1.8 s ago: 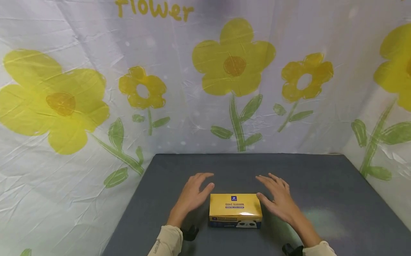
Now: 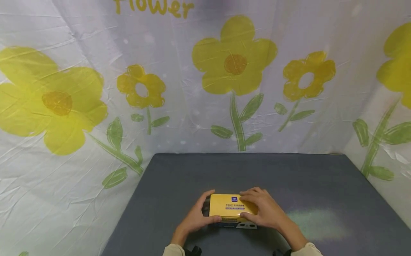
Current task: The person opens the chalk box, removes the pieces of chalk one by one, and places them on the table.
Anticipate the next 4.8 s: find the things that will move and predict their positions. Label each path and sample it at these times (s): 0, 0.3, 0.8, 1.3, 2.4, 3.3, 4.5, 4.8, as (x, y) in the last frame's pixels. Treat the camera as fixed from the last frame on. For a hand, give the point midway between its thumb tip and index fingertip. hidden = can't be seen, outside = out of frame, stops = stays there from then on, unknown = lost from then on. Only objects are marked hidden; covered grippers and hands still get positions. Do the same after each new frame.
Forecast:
right hand: (235, 206) (233, 207) (232, 207) (233, 206) (232, 203) (246, 200) (250, 193) (249, 185)

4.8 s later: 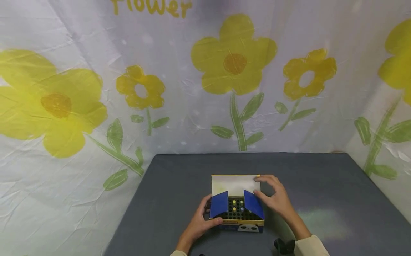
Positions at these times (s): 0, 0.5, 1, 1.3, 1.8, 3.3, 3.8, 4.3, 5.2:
left hand: (214, 203) (215, 204) (215, 204) (215, 204) (211, 201) (208, 193) (201, 201) (206, 209) (203, 210)
right hand: (250, 185) (249, 184) (249, 187) (249, 186) (250, 187) (254, 193) (266, 201) (261, 207) (260, 205)

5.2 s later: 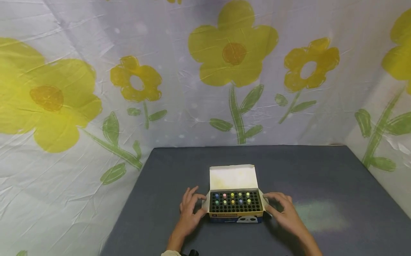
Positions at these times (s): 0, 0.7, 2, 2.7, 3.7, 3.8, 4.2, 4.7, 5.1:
pale yellow chalk stick: (249, 201) (249, 201) (248, 202) (247, 199) (265, 194) (268, 195) (284, 202) (293, 211) (291, 217)
left hand: (202, 204) (214, 196) stops
right hand: (259, 199) (254, 195) (242, 201) (242, 197) (260, 185) (264, 185) (278, 190) (287, 199) (284, 206)

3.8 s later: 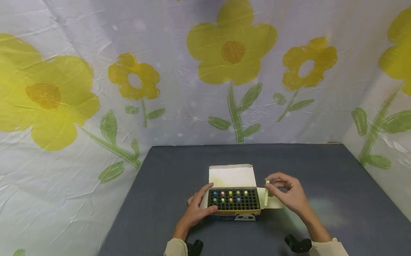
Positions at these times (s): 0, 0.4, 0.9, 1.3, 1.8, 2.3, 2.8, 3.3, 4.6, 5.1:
pale yellow chalk stick: (266, 193) (282, 199) (291, 208) (289, 214) (288, 215) (288, 218) (288, 220) stops
right hand: (262, 183) (276, 188) (285, 197) (281, 203) (278, 203) (278, 206) (277, 207) (277, 192) (244, 192) (242, 193)

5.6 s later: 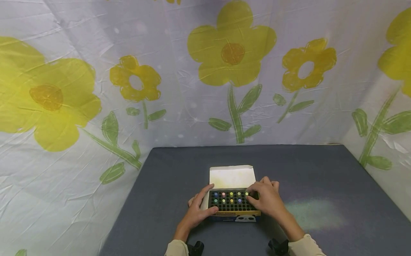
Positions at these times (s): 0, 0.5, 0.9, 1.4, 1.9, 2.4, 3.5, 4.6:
pale yellow chalk stick: (247, 194) (247, 193) (246, 192) (247, 190) (251, 188) (257, 191) (285, 201) (294, 216)
right hand: (242, 195) (242, 194) (241, 192) (242, 187) (247, 182) (253, 183) (280, 190) (284, 204)

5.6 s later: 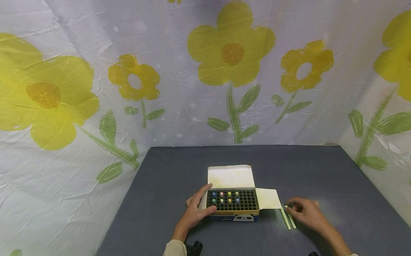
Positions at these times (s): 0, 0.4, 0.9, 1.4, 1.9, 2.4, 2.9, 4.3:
right hand: (279, 206) (279, 206) (281, 201) (277, 191) (262, 188) (244, 192) (235, 196) (231, 202)

